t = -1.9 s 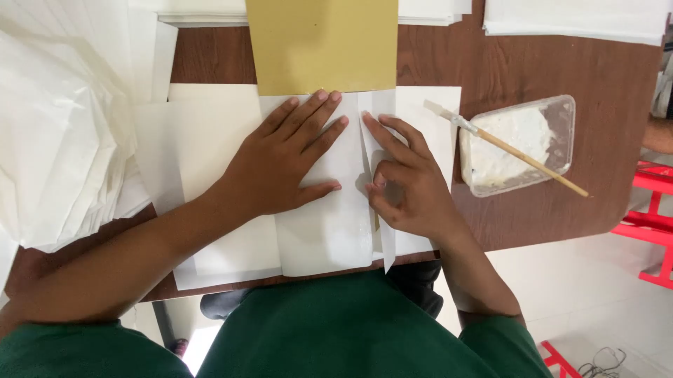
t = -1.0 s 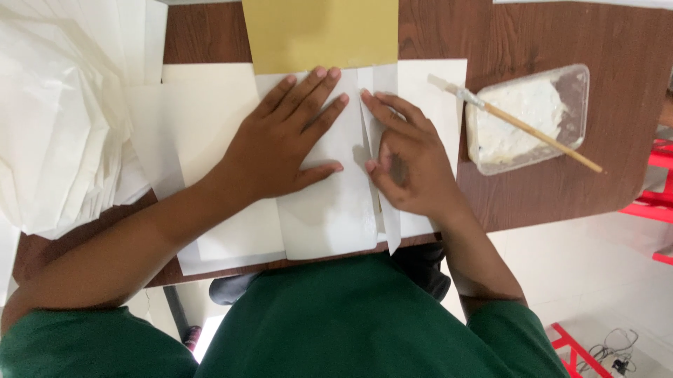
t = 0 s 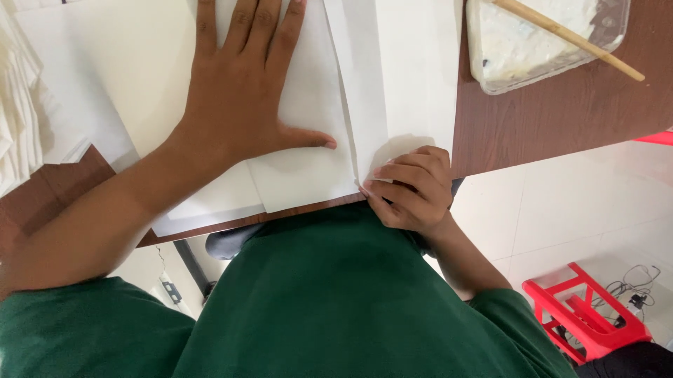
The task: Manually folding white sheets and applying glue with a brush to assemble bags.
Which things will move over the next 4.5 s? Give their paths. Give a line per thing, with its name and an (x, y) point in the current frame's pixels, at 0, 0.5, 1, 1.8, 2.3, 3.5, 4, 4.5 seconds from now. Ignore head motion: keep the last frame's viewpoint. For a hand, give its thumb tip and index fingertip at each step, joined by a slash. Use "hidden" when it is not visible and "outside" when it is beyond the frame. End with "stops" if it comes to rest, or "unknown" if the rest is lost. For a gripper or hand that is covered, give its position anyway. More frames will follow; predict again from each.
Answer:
white folded paper bag: (305, 94) (304, 93) (302, 91) (298, 92) (307, 94) (300, 77) (302, 83) (307, 104)
left hand: (337, 143)/outside (337, 146)/outside (335, 133)/outside (316, 92)/outside (321, 86)/outside (302, 199)/(315, 169) (288, 173)/(308, 152) (283, 180)/(298, 143)
right hand: (366, 176)/(373, 188) (360, 180)/(359, 187) (391, 189)/(382, 180) (315, 106)/(317, 15) (355, 238)/(345, 179) (410, 131)/(394, 127) (408, 130)/(394, 128) (381, 143)/(377, 141)

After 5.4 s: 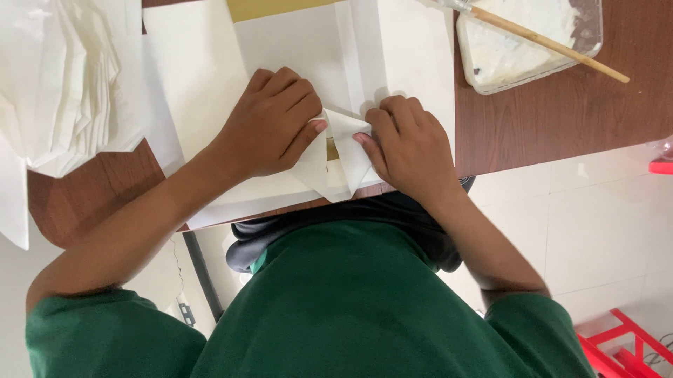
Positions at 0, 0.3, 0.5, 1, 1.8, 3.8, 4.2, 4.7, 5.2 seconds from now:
left hand: (322, 121)/(313, 118) (321, 116)/(307, 115) (312, 107)/(306, 111) (312, 102)/(309, 106) (309, 92)/(304, 98) (299, 118)/(278, 111) (293, 118)/(280, 116) stops
right hand: (358, 132)/(372, 117) (342, 117)/(350, 107) (334, 101)/(344, 104) (335, 100)/(342, 101) (334, 93)/(343, 103) (357, 123)/(351, 98) (341, 110)/(353, 103) (341, 107)/(356, 102) (330, 104)/(355, 96)

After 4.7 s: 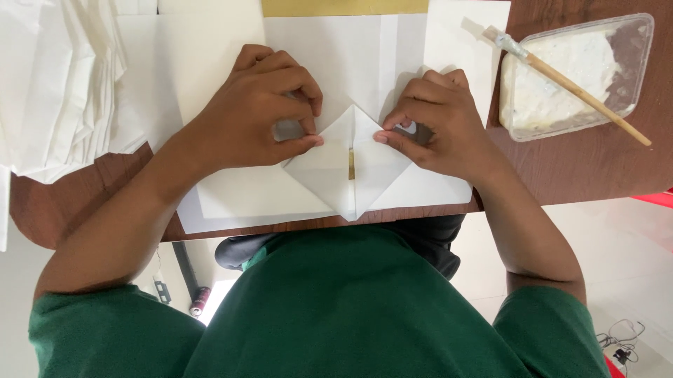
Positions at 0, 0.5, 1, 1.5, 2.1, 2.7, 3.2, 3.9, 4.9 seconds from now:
left hand: (322, 140)/(304, 136) (322, 137)/(308, 134) (328, 135)/(318, 130) (318, 139)/(306, 137) (329, 147)/(315, 141) (325, 146)/(330, 133) (318, 145)/(322, 134) (346, 148)/(330, 141) (341, 120)/(342, 106)
right hand: (373, 135)/(390, 132) (362, 131)/(390, 126) (359, 127)/(386, 130) (374, 130)/(378, 132) (393, 133)/(379, 149) (358, 141)/(366, 129) (382, 137)/(367, 132) (348, 148)/(367, 135) (368, 126)/(375, 110)

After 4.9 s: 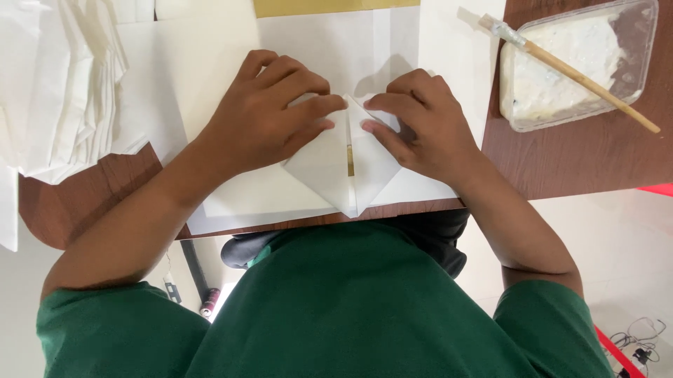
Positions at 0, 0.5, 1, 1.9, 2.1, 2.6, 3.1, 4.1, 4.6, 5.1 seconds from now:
left hand: (336, 117)/(336, 102) (332, 129)/(340, 95) (336, 129)/(357, 103) (314, 188)/(326, 188) (315, 190)/(332, 194) (323, 199)/(329, 204) (323, 193)/(318, 194) (327, 191)/(316, 189) (326, 177)/(318, 182) (328, 171)/(346, 163)
right hand: (364, 121)/(370, 105) (373, 127)/(382, 137) (368, 213)/(369, 216) (370, 218)/(380, 199) (380, 192)/(375, 193) (367, 196)/(367, 197) (368, 181)/(375, 183) (381, 182)/(388, 179) (372, 171)/(382, 174) (359, 167)/(386, 159)

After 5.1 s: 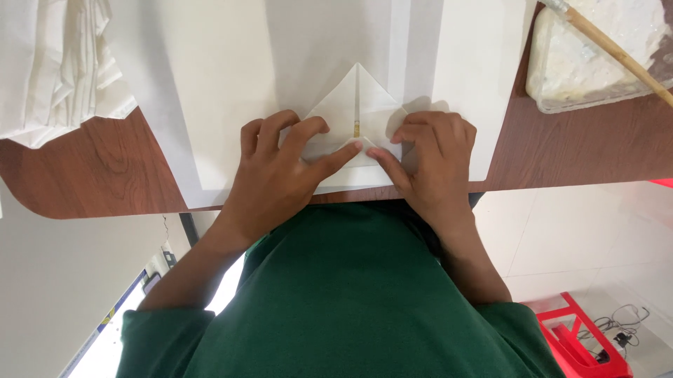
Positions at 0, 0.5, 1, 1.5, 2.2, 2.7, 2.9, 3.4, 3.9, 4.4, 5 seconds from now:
white folded paper bag: (353, 73) (354, 72) (352, 77) (340, 62) stops
wooden-handled glue brush: (610, 48) (610, 48) (610, 48) (610, 48) outside outside outside (658, 191) (628, 207) (669, 196) outside
clear plastic glue tub: (604, 50) (604, 50) (604, 50) (604, 50) (604, 50) (604, 50) (604, 50) (656, 64) (653, 59) (647, 51) (611, 46)
left hand: (334, 149)/(354, 141) (320, 136)/(354, 136) (355, 189)/(339, 113) (341, 208)/(320, 131) (359, 185)/(348, 162) (560, 152)/outside (551, 144)/outside (618, 123)/outside (606, 120)/(661, 12) (577, 127)/outside (558, 112)/outside
right hand: (367, 146)/(397, 139) (376, 154)/(395, 135) (364, 169)/(391, 119) (466, 145)/(499, 114) outside outside outside outside outside/(630, 173) outside outside

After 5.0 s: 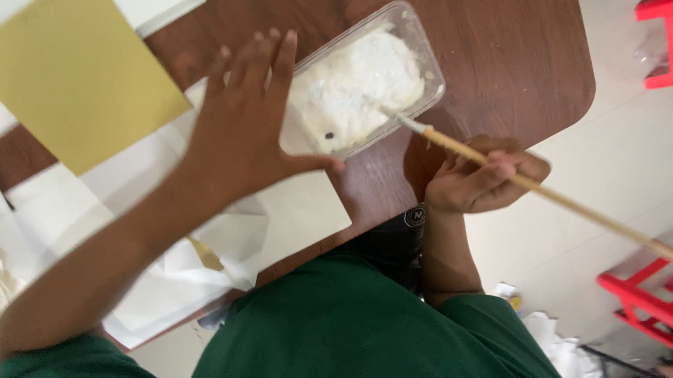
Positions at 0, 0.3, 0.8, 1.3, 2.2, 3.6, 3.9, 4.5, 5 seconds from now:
white folded paper bag: (173, 200) (173, 200) (190, 211) (208, 206) stops
wooden-handled glue brush: (510, 173) (482, 155) (409, 156) (242, 222) (267, 248) (255, 288) (257, 291) (257, 288) (258, 275)
left hand: (341, 166)/(292, 37) (210, 183)/(196, 166) (179, 226)/(166, 214) (198, 210)/(181, 204) (198, 210)/(177, 205) (191, 200)/(175, 206) stops
right hand: (505, 166)/(493, 161) (495, 160)/(487, 148) (411, 167)/(419, 158) (231, 232)/(240, 218) (235, 257)/(262, 244) (229, 291)/(234, 268) (228, 285)/(236, 264) (230, 280)/(233, 261) (230, 277)/(235, 254)

